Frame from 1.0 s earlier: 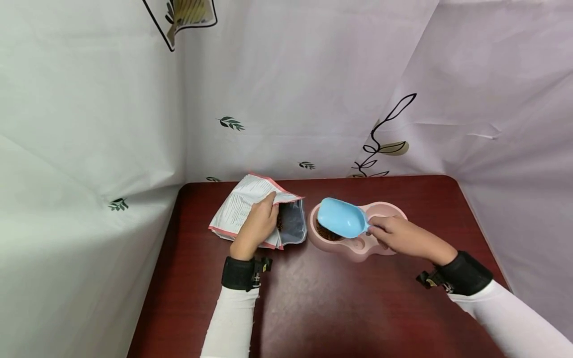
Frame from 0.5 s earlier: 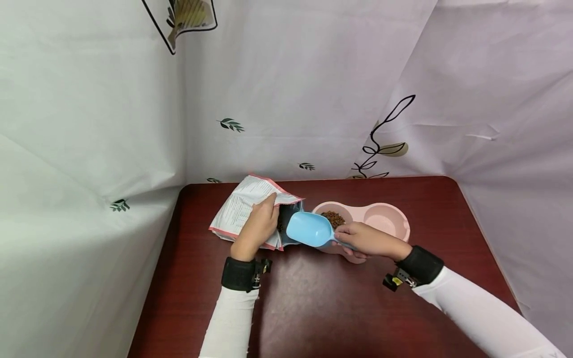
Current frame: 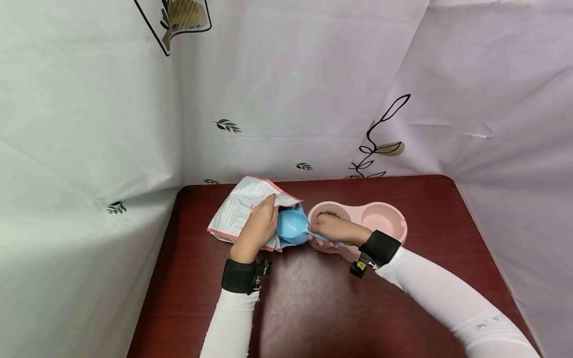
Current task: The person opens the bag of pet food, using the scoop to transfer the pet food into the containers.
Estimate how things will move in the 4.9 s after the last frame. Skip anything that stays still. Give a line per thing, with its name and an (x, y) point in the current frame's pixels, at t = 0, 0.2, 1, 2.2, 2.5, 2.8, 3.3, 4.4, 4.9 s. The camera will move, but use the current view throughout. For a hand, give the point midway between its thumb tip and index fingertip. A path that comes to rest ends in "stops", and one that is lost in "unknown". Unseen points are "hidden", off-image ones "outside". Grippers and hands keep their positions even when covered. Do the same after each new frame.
light blue plastic scoop: (297, 227) (293, 226) (286, 226) (291, 226) (292, 226) (298, 228) (329, 228) (397, 225) (397, 224)
right hand: (312, 237) (306, 235) (291, 233) unknown

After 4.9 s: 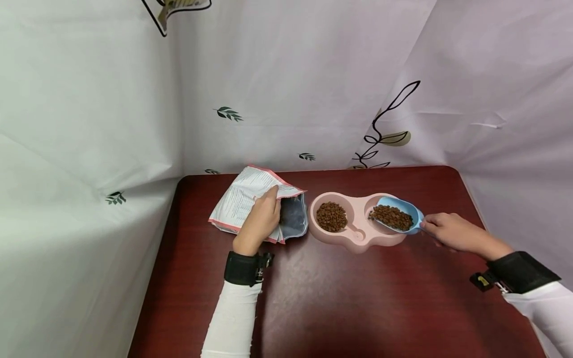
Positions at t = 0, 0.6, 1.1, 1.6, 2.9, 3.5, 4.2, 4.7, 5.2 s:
light blue plastic scoop: (402, 217) (405, 212) (409, 208) (414, 204) (429, 226) stops
right hand: (427, 232) (428, 226) (432, 225) (439, 225) (431, 245) (426, 246) (424, 246) (424, 245) (453, 250)

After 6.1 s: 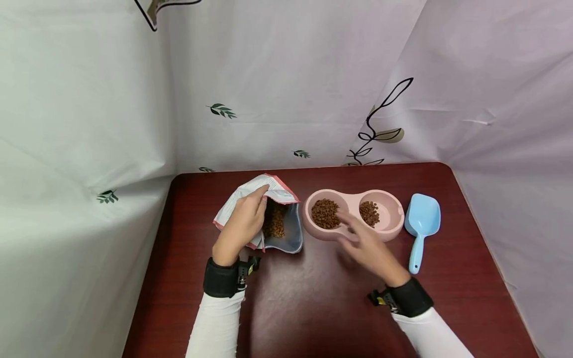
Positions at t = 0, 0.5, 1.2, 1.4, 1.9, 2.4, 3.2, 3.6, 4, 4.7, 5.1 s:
red and white pet food bag: (258, 213) (258, 213) (259, 215) (258, 217) (260, 231) (256, 239) (288, 245) (302, 242) (303, 239) stops
left hand: (269, 191) (268, 191) (265, 240) (260, 239) (246, 243) (227, 249) (254, 221) (270, 215) (275, 204) (273, 200) (277, 199)
right hand: (342, 227) (290, 235) (289, 235) (285, 238) (287, 243) (285, 223) (329, 226) (348, 226) (348, 218) (350, 211) (349, 209)

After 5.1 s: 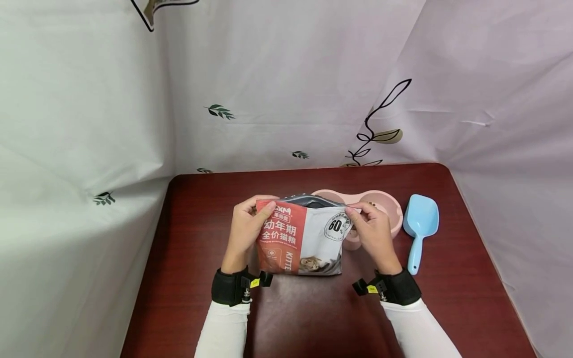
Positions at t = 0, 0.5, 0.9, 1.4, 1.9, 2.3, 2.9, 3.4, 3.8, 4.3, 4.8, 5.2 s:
left hand: (276, 201) (279, 198) (288, 200) (287, 202) (295, 202) (297, 203) (299, 205) (309, 208) (310, 209) (316, 209) (307, 211) (304, 218)
right hand: (348, 210) (345, 205) (342, 207) (340, 205) (335, 208) (337, 209) (329, 210) (330, 211) (322, 212) (322, 212) (317, 212) (318, 218)

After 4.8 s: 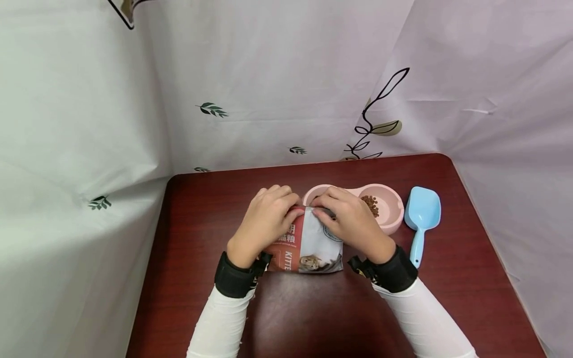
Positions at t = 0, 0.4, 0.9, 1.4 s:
red and white pet food bag: (301, 238) (301, 243) (301, 252) (302, 257)
left hand: (303, 209) (300, 217) (293, 231) (293, 240)
right hand: (313, 210) (314, 216) (340, 235) (341, 244)

